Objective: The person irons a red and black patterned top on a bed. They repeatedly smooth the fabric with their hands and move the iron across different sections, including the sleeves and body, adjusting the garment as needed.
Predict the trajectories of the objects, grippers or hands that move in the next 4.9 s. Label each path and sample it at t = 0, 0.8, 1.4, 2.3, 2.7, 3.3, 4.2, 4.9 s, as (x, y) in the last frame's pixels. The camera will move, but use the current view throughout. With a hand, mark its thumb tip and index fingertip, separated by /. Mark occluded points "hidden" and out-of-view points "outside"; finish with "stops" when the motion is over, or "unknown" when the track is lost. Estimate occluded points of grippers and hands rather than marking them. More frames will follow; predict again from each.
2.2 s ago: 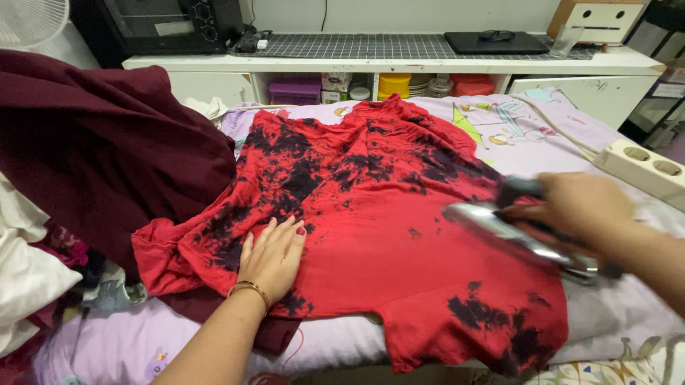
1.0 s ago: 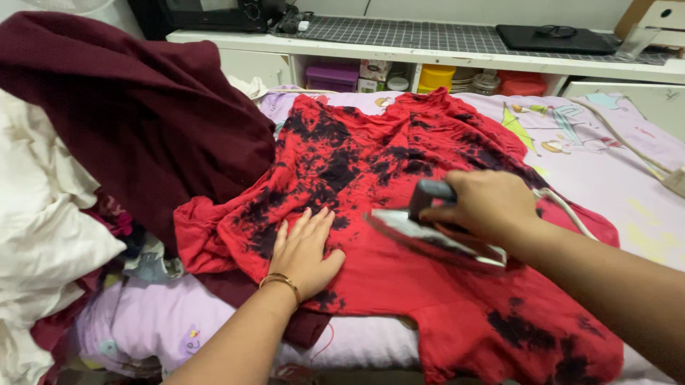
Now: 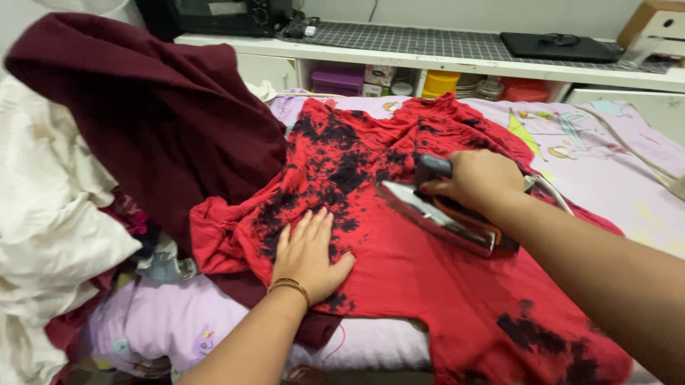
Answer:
red and black tie-dye top: (380, 214) (380, 214) (380, 214) (407, 207) (392, 185) (394, 189) (379, 179) (379, 179)
grey clothes iron: (455, 211) (560, 260) (583, 246) outside outside (653, 224) (478, 221) (487, 247)
left hand: (349, 256)/(326, 213) (346, 247)/(328, 214) (349, 258)/(328, 217) (402, 252)/(401, 245) (367, 222)/(352, 206) (410, 245)/(380, 219) (374, 237)/(362, 221) (341, 244)/(338, 224)
right hand: (421, 194)/(454, 179) (542, 254)/(555, 227) (556, 228)/(601, 219) (600, 216)/(602, 218) (580, 192)/(593, 162) outside/(676, 173) (472, 209)/(470, 193) (495, 232)/(484, 211)

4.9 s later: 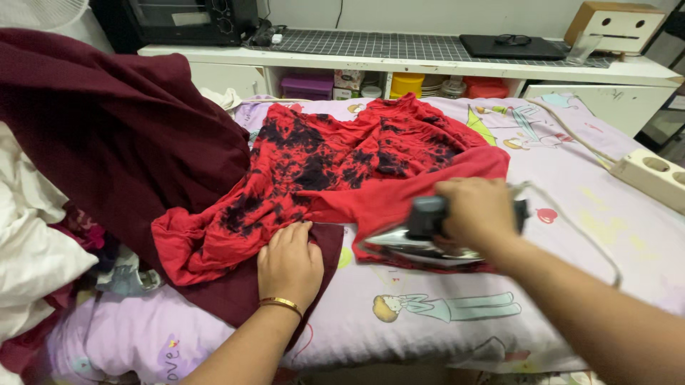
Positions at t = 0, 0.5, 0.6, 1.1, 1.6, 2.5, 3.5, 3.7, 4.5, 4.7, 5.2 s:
red and black tie-dye top: (342, 176) (342, 176) (342, 176) (342, 176) (342, 176) (354, 184) (337, 213) (326, 217) (386, 129) (398, 39) (387, 166)
grey clothes iron: (444, 235) (517, 249) (507, 251) (493, 237) (515, 236) (667, 194) stops
left hand: (310, 244)/(307, 224) (308, 248)/(306, 226) (308, 248)/(306, 226) (303, 249)/(306, 228) (303, 248)/(306, 227) (368, 234)/(370, 216) (337, 265)/(309, 220) (315, 252)/(286, 236) (307, 103)/(310, 86) (283, 50)/(291, 34) (342, 222)/(345, 204)
right hand: (455, 222)/(444, 203) (528, 227)/(517, 220) (512, 230)/(502, 215) (484, 230)/(489, 200) (491, 209)/(515, 201) (467, 236)/(462, 227) (468, 243)/(454, 245) (461, 235)/(455, 243) (456, 105)/(444, 90) (499, 77)/(517, 45) (517, 207)/(546, 199)

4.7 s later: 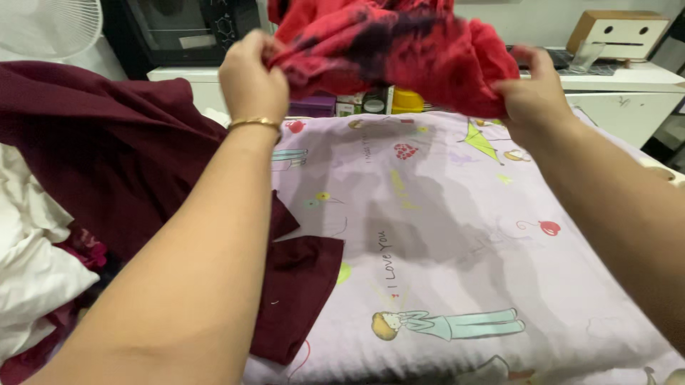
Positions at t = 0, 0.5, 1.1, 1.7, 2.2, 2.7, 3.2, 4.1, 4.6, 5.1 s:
red and black tie-dye top: (385, 51) (379, 178) (385, 182) (393, 176) (388, 180) (383, 197) (364, 189) (353, 191) (365, 188) (352, 186)
grey clothes iron: (652, 223) (652, 223) (652, 223) (652, 223) (652, 223) (642, 235) (487, 280) (367, 292) (386, 313) (379, 269)
left hand: (270, 65)/(278, 50) (335, 237)/(337, 218) (411, 286)/(408, 256) (437, 253)/(442, 240) (427, 277)/(435, 257) (434, 304)/(428, 287) (315, 220)/(287, 216) (286, 242)/(265, 243) (273, 232)/(268, 235) (311, 254)/(304, 253)
right hand: (493, 84)/(510, 51) (517, 215)/(547, 206) (547, 218)/(567, 212) (542, 191)/(538, 178) (542, 195)/(541, 175) (634, 194)/(648, 184) (481, 205)/(504, 208) (410, 232)/(433, 215) (408, 277)/(420, 240) (390, 204)/(417, 188)

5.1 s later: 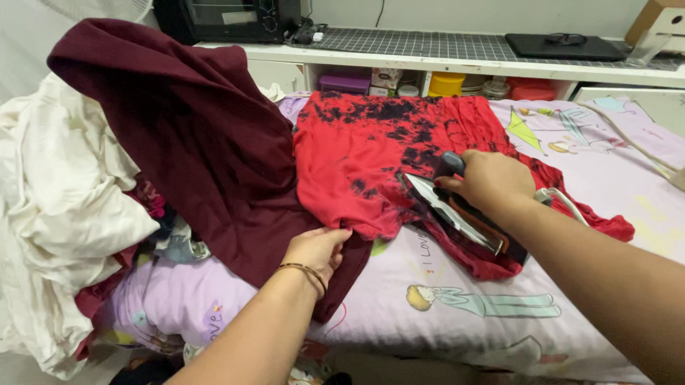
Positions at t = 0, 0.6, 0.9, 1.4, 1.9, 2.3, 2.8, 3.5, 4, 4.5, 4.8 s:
red and black tie-dye top: (396, 166) (403, 173) (396, 176) (404, 170) (399, 169) (405, 170) (400, 175) (398, 181) (409, 175) stops
grey clothes iron: (466, 214) (487, 230) (476, 219) (452, 231) (452, 254) (431, 245) (467, 242) (502, 225) (504, 262) (576, 229) (497, 223)
left hand: (350, 229)/(343, 229) (301, 219)/(298, 222) (309, 236)/(320, 226) (327, 246)/(312, 220) (298, 251)/(300, 224) (295, 256)/(294, 224) (296, 258)/(287, 230) (293, 262)/(285, 231) (299, 250)/(290, 215) (375, 244)/(360, 214) (371, 248)/(356, 213)
right hand: (434, 186)/(462, 172) (459, 201)/(493, 191) (443, 190)/(471, 176) (424, 214)/(454, 197) (433, 239)/(453, 213) (400, 229)/(417, 203) (439, 227)/(463, 206) (479, 192)/(507, 188) (473, 202)/(487, 225) (547, 174)/(556, 198) (461, 186)/(476, 205)

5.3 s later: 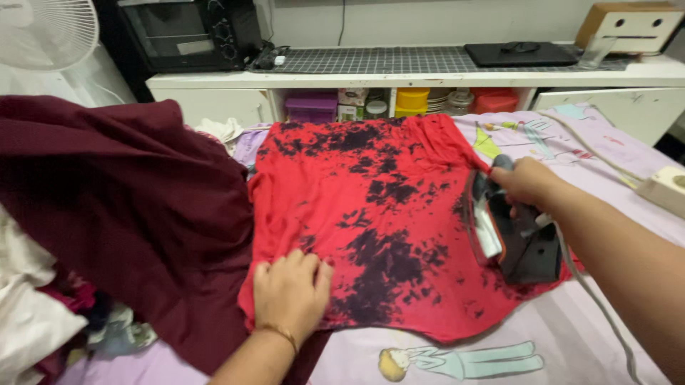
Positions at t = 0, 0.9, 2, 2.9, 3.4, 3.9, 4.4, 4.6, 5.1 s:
grey clothes iron: (512, 227) (508, 205) (520, 250) (473, 230) (446, 195) (406, 191) (403, 232) (383, 210) (417, 242)
left hand: (328, 273)/(318, 273) (312, 225)/(288, 204) (314, 227)/(289, 202) (306, 237)/(285, 210) stops
right hand: (492, 185)/(503, 183) (491, 162)/(501, 180) (499, 200)/(514, 222) (447, 188)/(462, 203) (427, 158)/(439, 176) (388, 152)/(402, 167) (387, 200)/(401, 213) (364, 173)/(378, 188) (394, 205)/(408, 214)

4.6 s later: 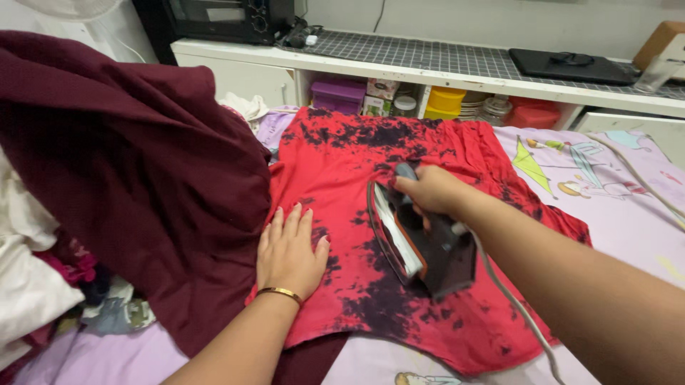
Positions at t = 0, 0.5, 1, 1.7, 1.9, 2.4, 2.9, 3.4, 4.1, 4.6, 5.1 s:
red and black tie-dye top: (385, 225) (385, 225) (385, 225) (385, 225) (385, 225) (418, 244) (383, 212) (360, 208) (390, 214) (414, 226) (413, 226)
grey clothes iron: (421, 233) (465, 283) (584, 313) (583, 271) (617, 355) outside outside stops
left hand: (325, 240)/(306, 210) (323, 242)/(307, 212) (375, 260)/(358, 220) (384, 279)/(376, 244) (376, 274)/(373, 244) outside/(514, 384) (323, 220)/(319, 218) (433, 301)/(435, 285) (477, 280)/(478, 266) (554, 379)/(541, 374) (530, 370)/(498, 306)
right hand: (396, 182)/(409, 200) (426, 222)/(438, 234) (520, 229)/(540, 248) (528, 198)/(536, 217) (517, 251)/(530, 270) (619, 235)/(653, 271) (643, 238)/(651, 216) (487, 229)/(469, 216) (565, 228)/(561, 220) (586, 276)/(589, 274) (661, 241)/outside

